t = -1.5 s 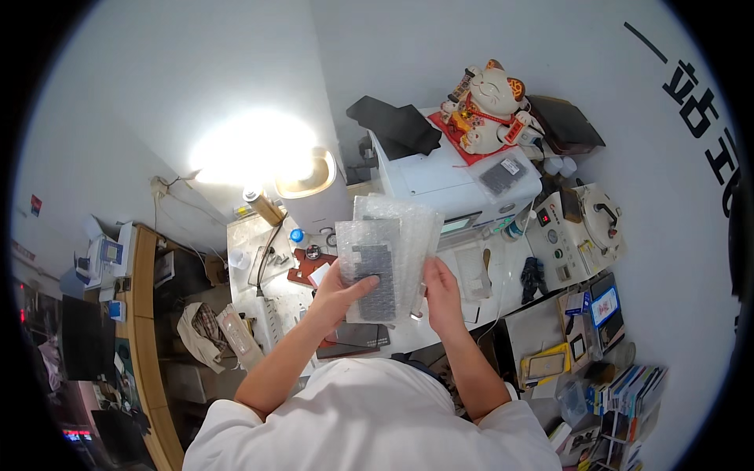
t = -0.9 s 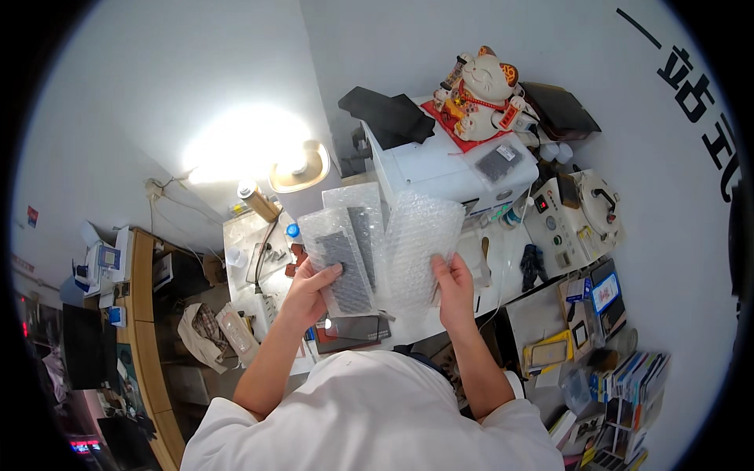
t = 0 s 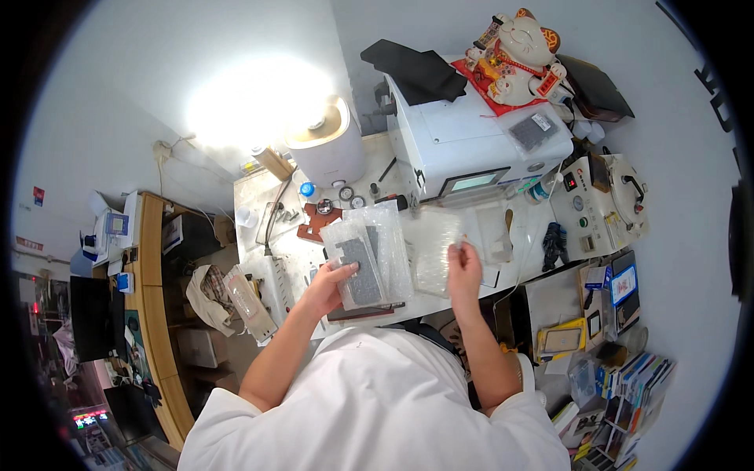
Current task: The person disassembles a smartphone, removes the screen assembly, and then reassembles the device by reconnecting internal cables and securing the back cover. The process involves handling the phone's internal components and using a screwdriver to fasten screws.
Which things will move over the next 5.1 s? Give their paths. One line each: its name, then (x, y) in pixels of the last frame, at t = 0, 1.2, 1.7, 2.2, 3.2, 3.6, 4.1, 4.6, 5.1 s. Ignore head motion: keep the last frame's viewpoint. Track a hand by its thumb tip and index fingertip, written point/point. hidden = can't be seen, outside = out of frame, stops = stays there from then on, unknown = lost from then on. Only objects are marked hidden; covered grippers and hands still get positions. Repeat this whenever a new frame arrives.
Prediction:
bubble-wrapped phone screen: (356, 266) (369, 271) (390, 268) (496, 229) (539, 126) stops
bubble-wrapped phone screen: (384, 250) (416, 259) (402, 244) hidden hidden hidden hidden hidden hidden
small clear plastic bag: hidden hidden hidden hidden (371, 271) (383, 273) (408, 264) stops
left hand: (355, 266)/(361, 258) (353, 263)/(367, 255) (378, 263)/(384, 252) (437, 254)/(423, 217) (338, 311)/(357, 315) (310, 302)/(321, 294) (335, 247)/(333, 244) (325, 186)/(331, 186) (320, 184)/(328, 180)
right hand: (451, 248)/(453, 244) (434, 266)/(437, 249) (452, 256)/(443, 249) (508, 231)/(511, 216) (422, 245)/(418, 239) (392, 266)/(403, 250) (417, 271)/(430, 260) (425, 309)/(433, 301) (429, 314)/(433, 308)

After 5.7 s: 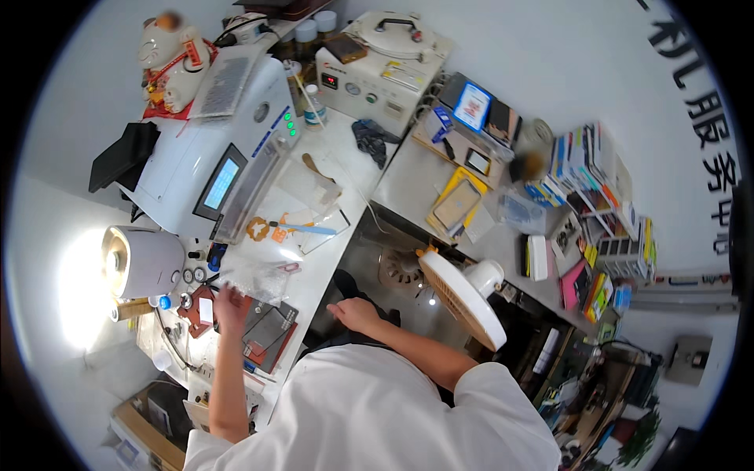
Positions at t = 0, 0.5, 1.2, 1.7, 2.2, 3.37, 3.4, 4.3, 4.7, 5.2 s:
beige screen separator heating plate: (203, 406) (203, 406) (203, 406) (203, 406) (217, 409) (214, 425) (214, 425) (217, 418) stops
left hand: (224, 286)/(229, 282) (308, 360)/(315, 361) (301, 411)/(298, 409) (259, 414)/(252, 416) (259, 413)/(250, 412) (273, 424)/(260, 420) (273, 424)/(261, 421) (284, 413)/(281, 410) (294, 409)/(294, 406) (302, 388)/(298, 383)
right hand: (332, 311)/(338, 314) (362, 346)/(356, 340) (370, 318)/(365, 315) (380, 321)/(376, 317) (382, 353)/(385, 346) (261, 424)/(275, 415) (261, 423)/(275, 415) (315, 381)/(318, 374) (312, 380)/(315, 372) (345, 349)/(352, 348)

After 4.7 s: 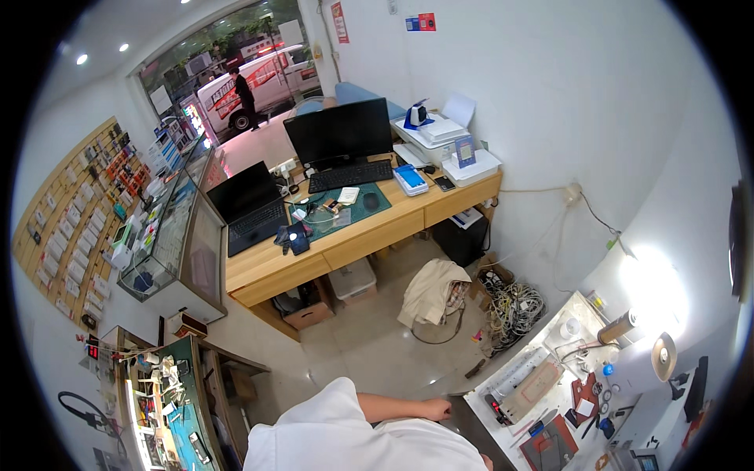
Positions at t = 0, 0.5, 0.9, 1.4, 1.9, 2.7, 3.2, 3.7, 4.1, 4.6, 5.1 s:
black phone screen assembly: hidden hidden hidden outside outside outside hidden hidden outside outside (554, 400)
left hand: (448, 417)/(447, 414) (464, 436)/(463, 429) outside outside outside outside outside outside outside outside (506, 382)/(507, 370)
right hand: (472, 455)/(473, 456) outside outside outside outside outside unknown

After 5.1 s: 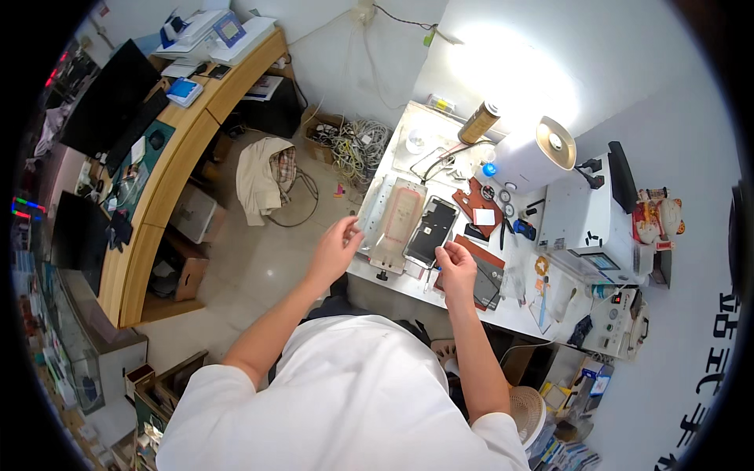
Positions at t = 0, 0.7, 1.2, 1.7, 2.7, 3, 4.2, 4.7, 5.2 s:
black phone screen assembly: (431, 231) (444, 251) (437, 240) (412, 222) (403, 216) (401, 221) (424, 216) (417, 217) (424, 220)
left hand: (360, 236)/(355, 222) (388, 209)/(382, 205) (388, 209)/(382, 206) (387, 205)/(380, 203) (388, 217)/(385, 202) (385, 212)/(382, 201) (388, 222)/(378, 211) (387, 225)/(378, 215) (388, 217)/(383, 204)
right hand: (439, 249)/(440, 245) (450, 269)/(452, 266) (444, 259)/(445, 256) (419, 240)/(421, 235) (411, 236)/(416, 232) (412, 239)/(415, 236) (431, 234)/(433, 232) (426, 234)/(428, 231) (433, 237)/(435, 235)

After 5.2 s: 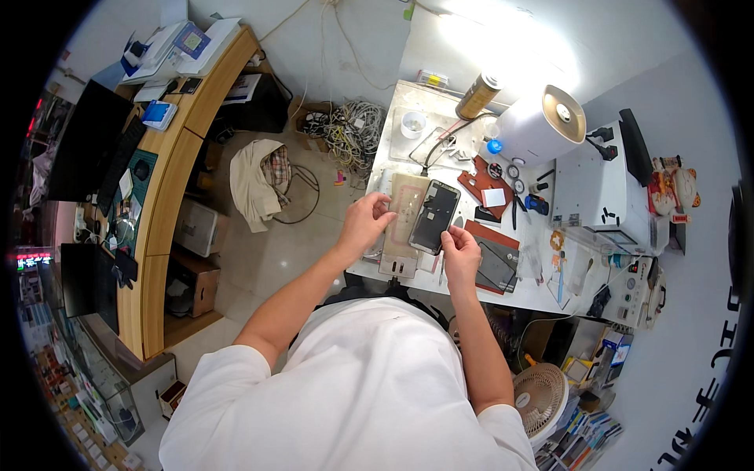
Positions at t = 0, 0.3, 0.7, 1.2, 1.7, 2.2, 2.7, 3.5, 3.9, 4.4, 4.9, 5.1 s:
black phone screen assembly: (434, 217) (428, 217) (410, 214) (405, 215) (411, 211) stops
clear laminating machine door: hidden hidden hidden hidden (591, 242) (591, 242) (591, 242) (581, 234) (571, 267) (552, 259) (537, 252) (535, 251)
orange laminating tray: hidden hidden hidden hidden hidden hidden hidden hidden (574, 229) (566, 225) (558, 223) (559, 222)
left hand: (394, 216)/(388, 202) (394, 214)/(388, 201) (387, 214)/(385, 204) (384, 213)/(382, 205) (400, 230)/(404, 220) (423, 255)/(426, 250) (498, 304)/(490, 297) (462, 308)/(457, 294) (487, 303)/(488, 288) (530, 302)/(530, 268) (514, 292)/(517, 268) (512, 289)/(515, 268)
right hand: (445, 231)/(446, 228) (438, 232)/(441, 229) (421, 229)/(426, 225) (417, 229)/(425, 231) (411, 226)/(419, 231) (497, 261)/(493, 252) (579, 259)/(583, 258) (595, 245)/(592, 249) (577, 308)/(575, 306) (567, 225)/(562, 225) (558, 219)/(554, 224) (558, 218)/(555, 223)

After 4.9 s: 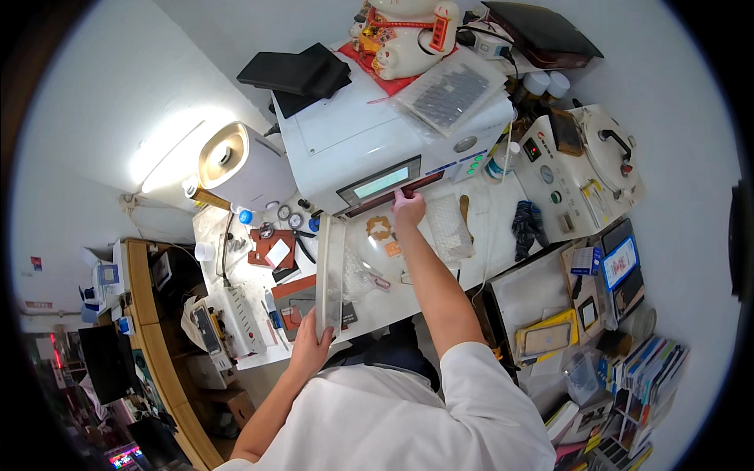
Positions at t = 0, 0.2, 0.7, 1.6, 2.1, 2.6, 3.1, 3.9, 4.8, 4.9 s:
orange laminating tray: (392, 197) (393, 195) (391, 195) (405, 214) (403, 215) (403, 216) (401, 213) (406, 223) stops
left hand: (330, 330)/(318, 307) (328, 328)/(318, 307) (325, 329)/(316, 309) (370, 247)/(375, 246) (368, 244)/(375, 243) (368, 243)/(374, 242) (366, 243)/(372, 243) (380, 268)/(383, 265) (385, 273)/(388, 268) (385, 273)/(388, 268)
right hand: (396, 189)/(402, 194) (396, 188)/(402, 193) (395, 186)/(409, 200) (421, 233)/(436, 226) (397, 215)/(420, 191) (406, 204)/(424, 192) (407, 203)/(413, 196) (421, 229)/(425, 222) (417, 245)/(423, 239) (418, 245)/(423, 239)

